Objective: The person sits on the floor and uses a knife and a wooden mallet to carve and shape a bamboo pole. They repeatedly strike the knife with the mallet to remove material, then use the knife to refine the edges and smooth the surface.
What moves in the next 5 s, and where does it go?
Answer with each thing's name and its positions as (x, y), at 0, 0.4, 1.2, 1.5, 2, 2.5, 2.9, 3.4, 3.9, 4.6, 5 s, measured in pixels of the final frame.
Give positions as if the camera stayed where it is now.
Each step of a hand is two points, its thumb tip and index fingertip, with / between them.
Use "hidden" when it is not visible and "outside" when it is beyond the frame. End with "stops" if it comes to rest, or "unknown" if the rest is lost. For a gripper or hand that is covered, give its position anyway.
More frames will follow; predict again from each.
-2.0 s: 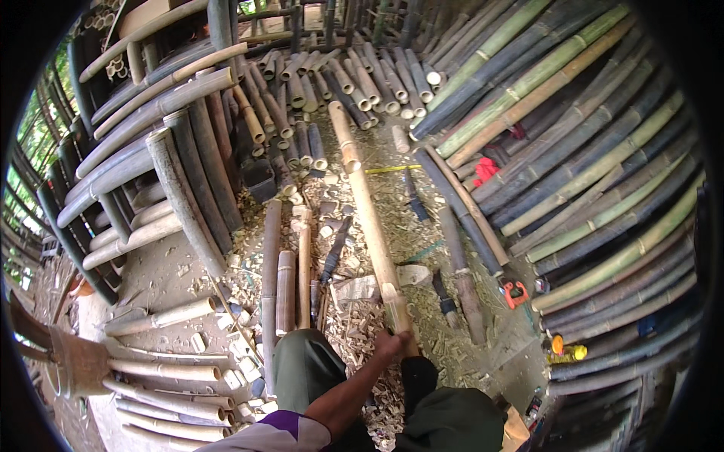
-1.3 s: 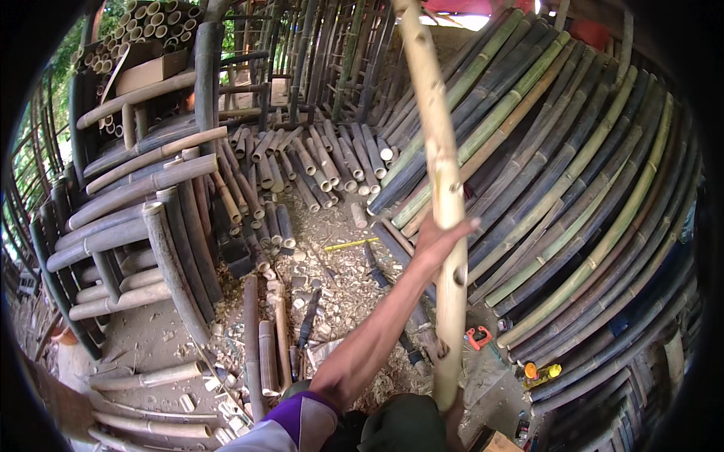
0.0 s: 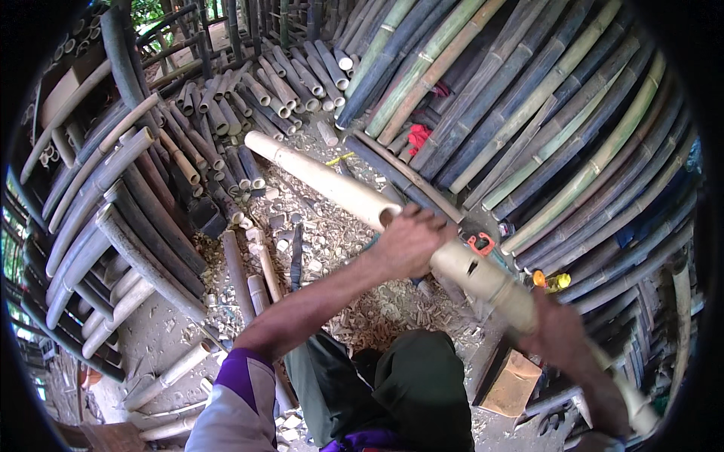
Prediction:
long pale bamboo pole with holes: (458, 262) (407, 322) (437, 366) (448, 378) (459, 378) (472, 403) (454, 400) (454, 401) (438, 352) (398, 327) (403, 339)
flat wooden block: (338, 284) (338, 284) (353, 265) (349, 263) (337, 264) (340, 255) (362, 256) (359, 257) (363, 262) (369, 271) (365, 281)
left hand: (428, 254)/(443, 233) (347, 297)/(323, 267) (320, 300)/(308, 279) (314, 290)/(302, 269) (303, 294)/(297, 272) (301, 279)/(306, 245) (319, 271)/(333, 242) (311, 276)/(323, 249) (284, 295)/(274, 264) (339, 300)/(322, 285) (340, 311)/(313, 296)
right hand: (525, 337)/(536, 300) (455, 403)/(467, 389) (444, 410)/(458, 389) (439, 403)/(454, 384) (446, 400)/(457, 385) (443, 393)/(451, 380) (433, 389)/(443, 372) (432, 393)/(442, 376) (428, 381)/(446, 356) (441, 394)/(453, 373) (446, 401)/(457, 380)

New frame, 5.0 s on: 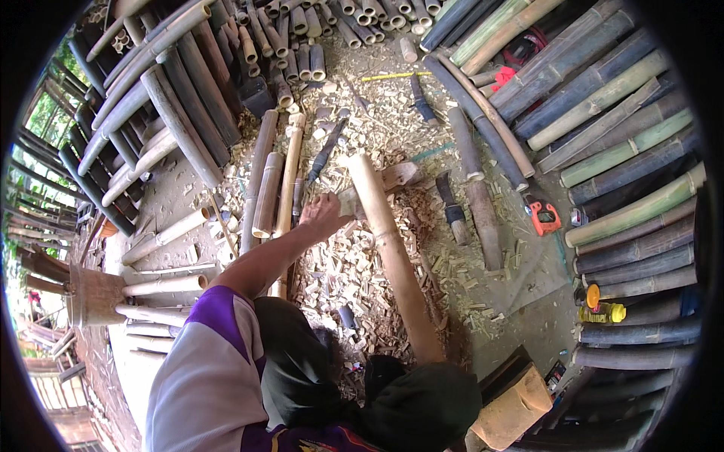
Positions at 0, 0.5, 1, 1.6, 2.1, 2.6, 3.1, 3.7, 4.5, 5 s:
long pale bamboo pole with holes: (402, 277) (399, 281) (395, 306) (449, 437) (448, 442) (390, 270) (356, 200) stops
knife with black handle: (327, 149) (327, 149) (327, 149) (327, 149) (327, 149) (327, 149) (317, 138) (337, 116) (394, 163) (329, 137)
left hand: (347, 219)/(326, 194) (337, 208)/(326, 195) (350, 178)/(340, 168) (385, 192)/(373, 192) (369, 210)/(362, 220) (385, 247)/(370, 248) (325, 194)/(318, 185) (360, 174)/(353, 173) (339, 220)/(358, 180) (334, 207)/(361, 183)
right hand: (423, 382)/(447, 365) (431, 399)/(453, 384) (422, 421)/(441, 410) (424, 392)/(432, 389) (423, 392)/(430, 390) (420, 412)/(443, 403) (451, 367)/(467, 353) (441, 219)/(435, 218) (437, 206)/(440, 214) (402, 176)/(395, 170)

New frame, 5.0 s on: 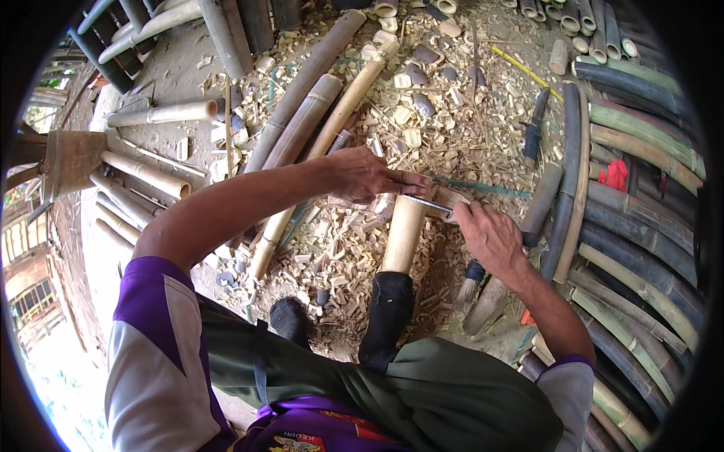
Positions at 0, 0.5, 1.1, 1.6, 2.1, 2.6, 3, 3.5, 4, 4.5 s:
knife with black handle: (439, 208) (438, 204) (499, 234) (464, 252) (463, 267) (463, 383) (463, 383) (463, 383) (463, 383) (465, 251)
gray-brown bamboo pole: (288, 104) (288, 104) (288, 104) (288, 104) (278, 118) (277, 116) (369, 184) (439, 153) (384, 129) (390, 147)
thin yellow bamboo pole: (322, 141) (322, 141) (322, 141) (322, 141) (322, 141) (322, 141) (322, 141) (303, 133) (285, 154) (285, 154)
left hand: (376, 192)/(422, 190) (381, 185)/(428, 191) (259, 300)/(264, 279) (279, 247)/(275, 235) (261, 184)/(248, 166) (243, 185)/(231, 154) (285, 171)/(288, 132) (257, 177)/(238, 155) (408, 184)/(394, 156) (393, 193)/(397, 160)
right hand: (468, 222)/(465, 210) (471, 220)/(467, 209) (513, 250)/(515, 234) (444, 247)/(467, 230) (443, 263)/(464, 244) (453, 258)/(489, 231) (507, 240)/(524, 210) (459, 285)/(482, 267) (436, 273)/(438, 255) (443, 258)/(463, 243)

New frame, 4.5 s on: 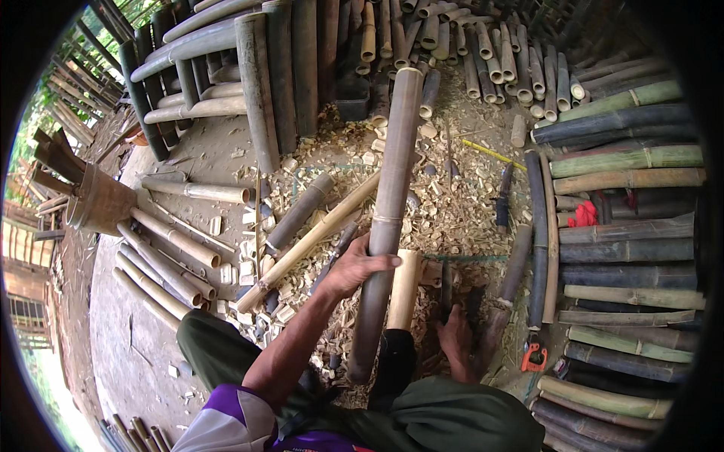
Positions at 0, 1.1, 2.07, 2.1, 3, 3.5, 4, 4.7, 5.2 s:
knife with black handle: (446, 289) (433, 252) (440, 316) (444, 302) (441, 320) (432, 320) (359, 81) (430, 196) (471, 303)
gray-brown bamboo pole: (387, 220) (529, 323) (507, 232) (494, 207) (468, 154) (271, 192) (266, 179) (293, 185) (487, 172)
left hand: (391, 258)/(393, 238) (522, 320)/(528, 293) (501, 234)/(494, 202) (493, 206)/(478, 178) (486, 175)/(469, 149) (305, 224)/(289, 210) (307, 237)/(288, 229) (321, 214)/(310, 205) (501, 196)/(494, 170)
right hand: (438, 323)/(455, 308) (446, 315)/(448, 307) (485, 322)/(483, 315) (486, 324)/(485, 317) (454, 342)/(451, 329) (476, 346)/(471, 331) (382, 85)/(383, 88) (464, 222)/(461, 212) (481, 333)/(484, 332)

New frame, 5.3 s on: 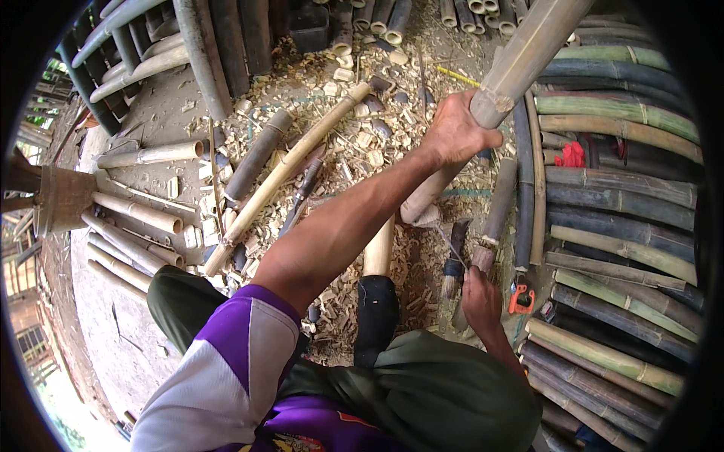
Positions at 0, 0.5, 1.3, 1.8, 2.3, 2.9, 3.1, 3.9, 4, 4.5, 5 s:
knife with black handle: (455, 251) (434, 233) (466, 284) (400, 229) (359, 193) (359, 197) (363, 196) (355, 198) (368, 198) (363, 199) (360, 169)
gray-brown bamboo pole: (486, 107) (485, 107) (282, 130) (256, 168) stops
wooden club mallet: (481, 262) (481, 262) (481, 262) (481, 262) (483, 287) (474, 184) (414, 177) (510, 52) (481, 119) (423, 143) (476, 172)
left hand: (496, 136)/(487, 107) (499, 123)/(482, 103) (274, 164)/(261, 145) (384, 248)/(386, 232) (337, 197)/(311, 197) (343, 202)/(311, 196) (348, 200)/(315, 192) (339, 206)/(311, 197) (345, 205)/(317, 197) (342, 205)/(316, 202) (333, 166)/(319, 165)
right hand: (466, 278)/(470, 275) (458, 253)/(460, 244) (466, 290)/(456, 294) (434, 261)/(450, 243) (471, 306)/(476, 300) (484, 241)/(499, 199) (435, 222)/(450, 190) (479, 108)/(497, 84) (445, 160)/(461, 132) (427, 203)/(436, 177) (480, 212)/(473, 206)

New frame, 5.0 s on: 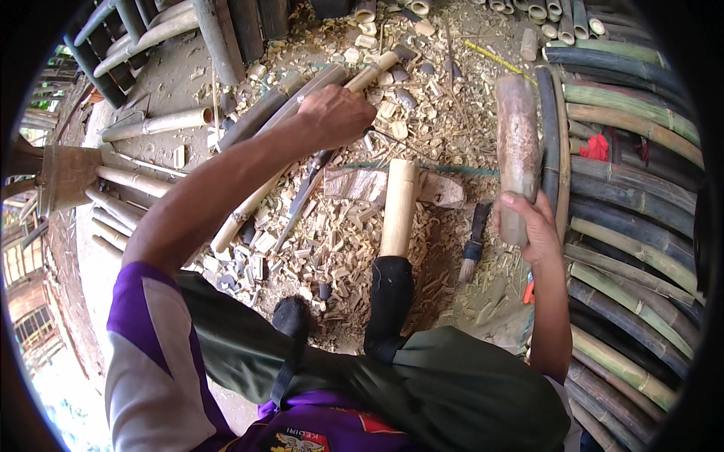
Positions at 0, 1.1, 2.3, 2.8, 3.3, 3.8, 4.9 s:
knife with black handle: (390, 140) (374, 212) (373, 209) (372, 205) (393, 170) (388, 171) (381, 172)
wooden club mallet: (518, 156) (427, 230) (403, 241) (414, 226) (488, 179) (498, 149) (428, 163)
left hand: (362, 134)/(347, 131) (331, 209)/(331, 209) (331, 203)/(329, 205) (331, 202)/(330, 201) (367, 182)/(346, 180) (364, 175)/(335, 169) (371, 178)/(335, 169)
right hand: (517, 199)/(508, 192) (470, 221)/(460, 214) (457, 237)/(452, 230) (455, 230)/(449, 211) (480, 246)/(493, 205) (485, 211)/(498, 176) (453, 198)/(458, 168)

